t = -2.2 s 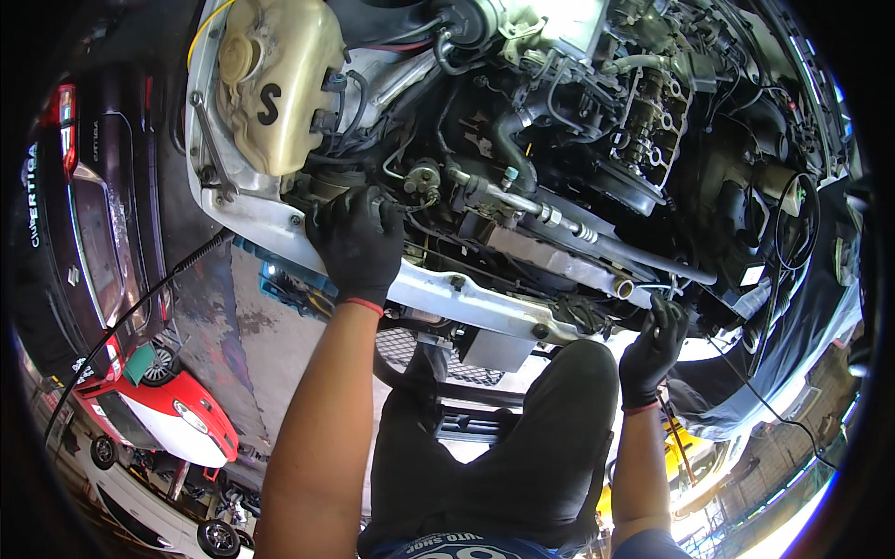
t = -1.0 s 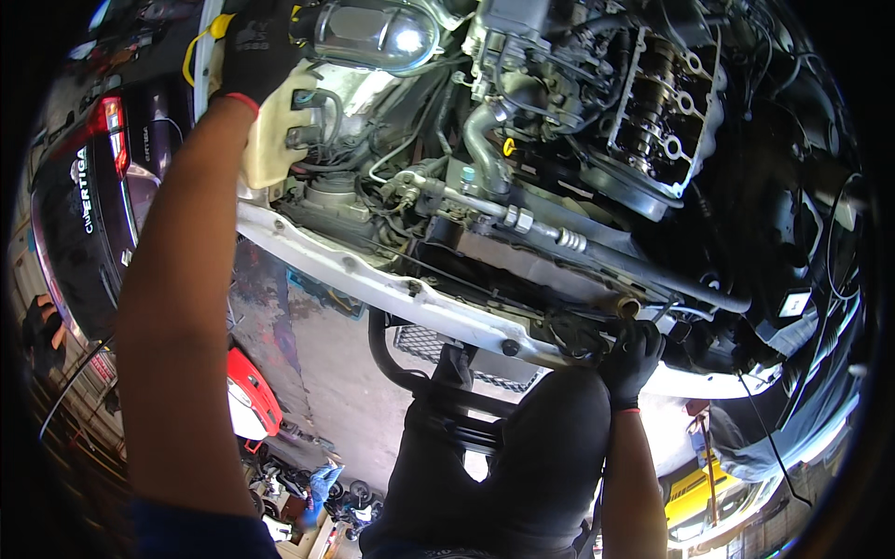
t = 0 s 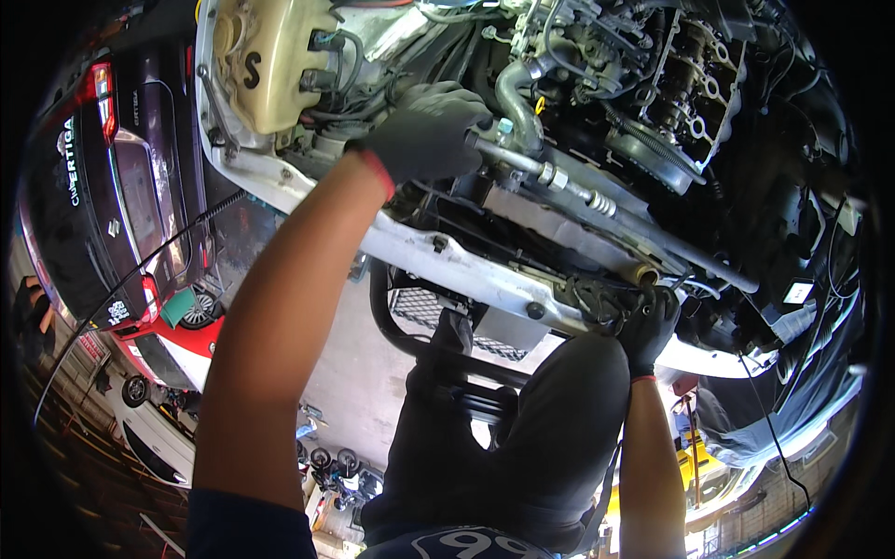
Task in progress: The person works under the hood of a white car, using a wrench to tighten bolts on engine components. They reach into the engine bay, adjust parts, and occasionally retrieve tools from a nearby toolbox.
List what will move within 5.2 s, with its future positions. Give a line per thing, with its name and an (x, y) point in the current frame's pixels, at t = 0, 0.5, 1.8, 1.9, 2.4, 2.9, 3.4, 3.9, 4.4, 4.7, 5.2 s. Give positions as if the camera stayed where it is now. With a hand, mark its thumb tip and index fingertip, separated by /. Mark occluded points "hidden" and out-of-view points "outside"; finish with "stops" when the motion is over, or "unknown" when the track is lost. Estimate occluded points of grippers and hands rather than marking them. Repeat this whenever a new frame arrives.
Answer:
yellow-handled pliers: hidden hidden (345, 258) (345, 258) hidden hidden hidden (337, 248) (319, 255) (311, 227) (487, 112)
left hand: (468, 151)/(478, 122) (427, 246)/(413, 224) (318, 239)/(312, 242) (316, 242)/(311, 246) (349, 229)/(329, 227) (348, 216)/(347, 216) (337, 221)/(338, 215) (362, 243)/(341, 232) (339, 262)/(333, 254) (310, 230)/(299, 219) (487, 122)/(485, 119)
right hand: (640, 301)/(649, 281) (646, 298)/(653, 284) (666, 297)/(688, 270) (666, 297)/(688, 270) unknown

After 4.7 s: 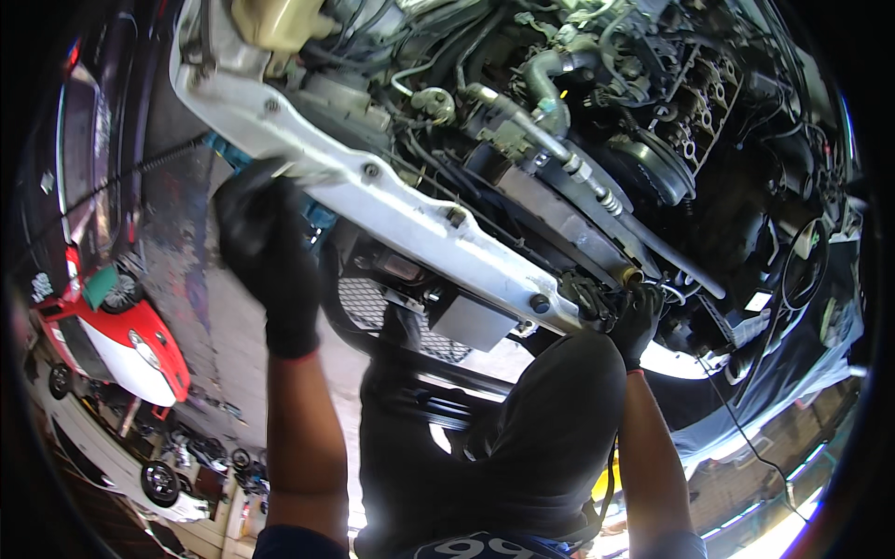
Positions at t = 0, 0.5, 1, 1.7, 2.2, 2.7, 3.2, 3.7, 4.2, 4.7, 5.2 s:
yellow-handled pliers: (302, 170) (520, 88) (520, 83) hidden hidden hidden hidden hidden hidden hidden hidden
left hand: (290, 181)/(277, 165) (505, 101)/(501, 98) (504, 105)/(504, 103) (499, 105)/(506, 101) (490, 102)/(496, 102) (487, 97)/(497, 98) stops

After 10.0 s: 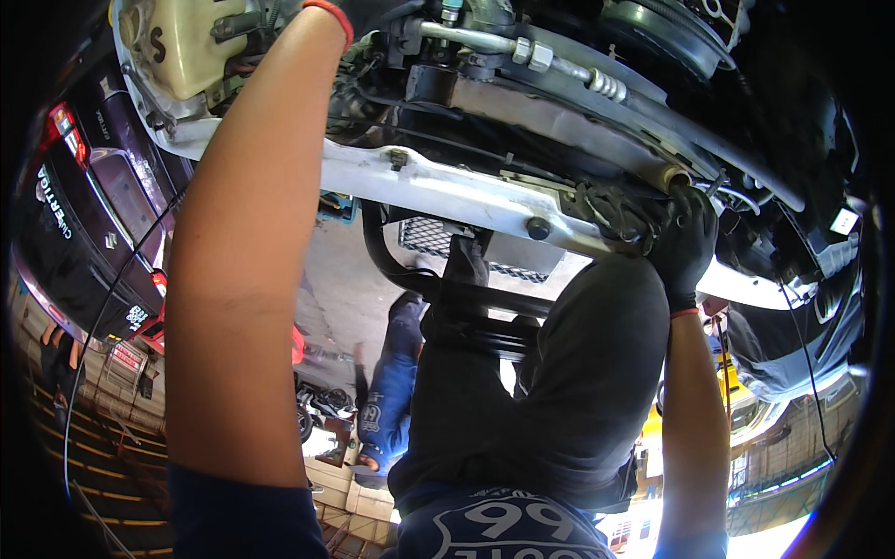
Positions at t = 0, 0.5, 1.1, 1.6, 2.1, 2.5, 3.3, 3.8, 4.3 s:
silver combination wrench: (712, 190) (671, 120) outside outside outside (490, 86) hidden hidden hidden
left hand: (439, 5)/(450, 4) (443, 0)/outside outside outside outside (319, 218)/(317, 219) (325, 106)/(278, 98) (346, 115)/(319, 103) (366, 109)/(335, 97)
right hand: (671, 209)/(675, 187) (482, 89)/(454, 61) (461, 50)/(454, 45) (444, 50)/(455, 42) (461, 50)/(445, 40) (470, 71)/(436, 59) outside unknown

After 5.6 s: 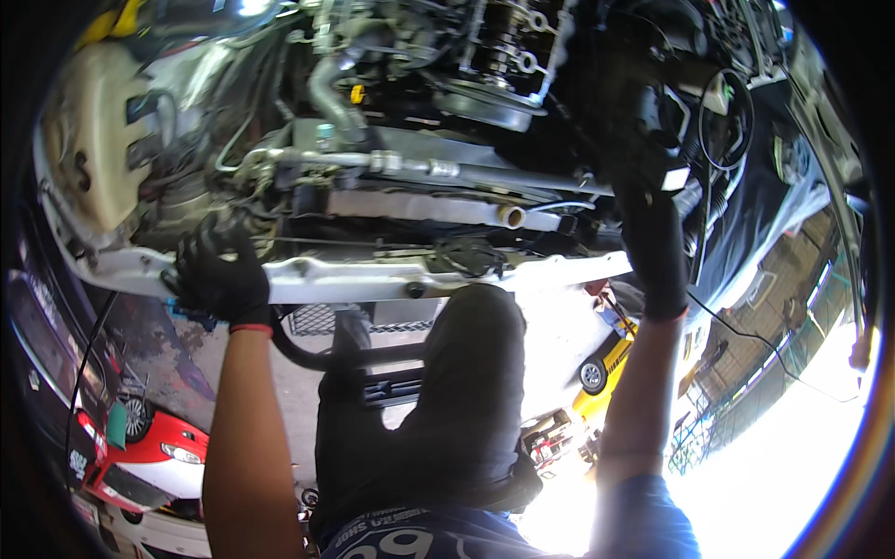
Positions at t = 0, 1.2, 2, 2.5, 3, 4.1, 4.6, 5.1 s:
silver combination wrench: hidden (576, 245) (612, 227) (586, 248) (604, 228) (617, 251) (578, 246) (611, 229)
left hand: (230, 220)/(212, 213) (200, 228)/(186, 221) (207, 226)/(195, 218) (200, 222)/(184, 217) (224, 210)/(193, 198) (416, 242)/(399, 217) (424, 249)/(410, 223) (430, 249)/(414, 224)
right hand: (617, 195)/(609, 173) (568, 231)/(565, 226) (617, 236)/(614, 229) (582, 234)/(577, 229) (599, 222)/(603, 213) (611, 236)/(604, 231) (570, 236)/(577, 228) (621, 228)/(611, 222)

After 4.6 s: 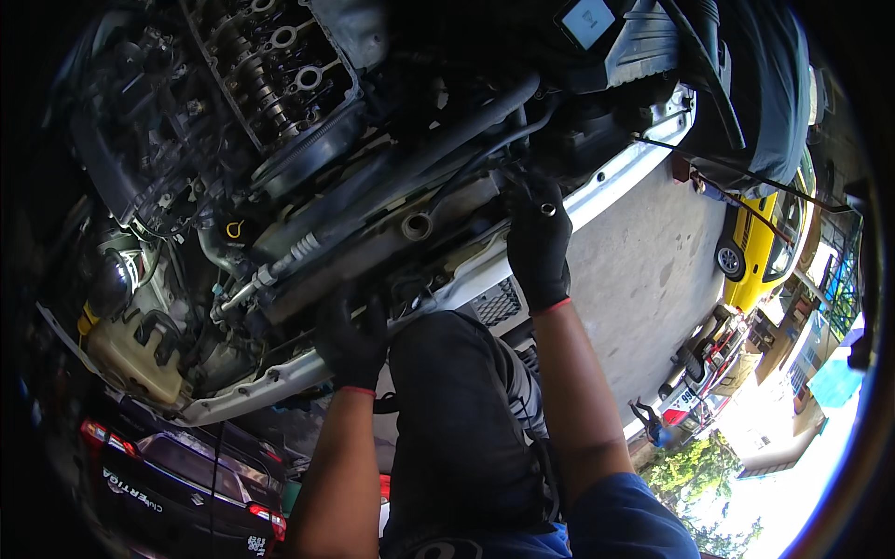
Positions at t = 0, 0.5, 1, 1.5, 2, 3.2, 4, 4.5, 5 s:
silver combination wrench: (533, 194) (565, 143) (546, 190) (564, 141) (499, 206) (537, 192) (562, 170) (563, 146) (545, 170)
right hand: (515, 191)/(519, 174) (576, 134)/(562, 134) (532, 186)/(528, 178) (584, 128)/(568, 129) (498, 192)/(503, 186) (518, 184)/(518, 179) (549, 164)/(540, 164) (555, 137)/(545, 136) (525, 169)/(530, 164)

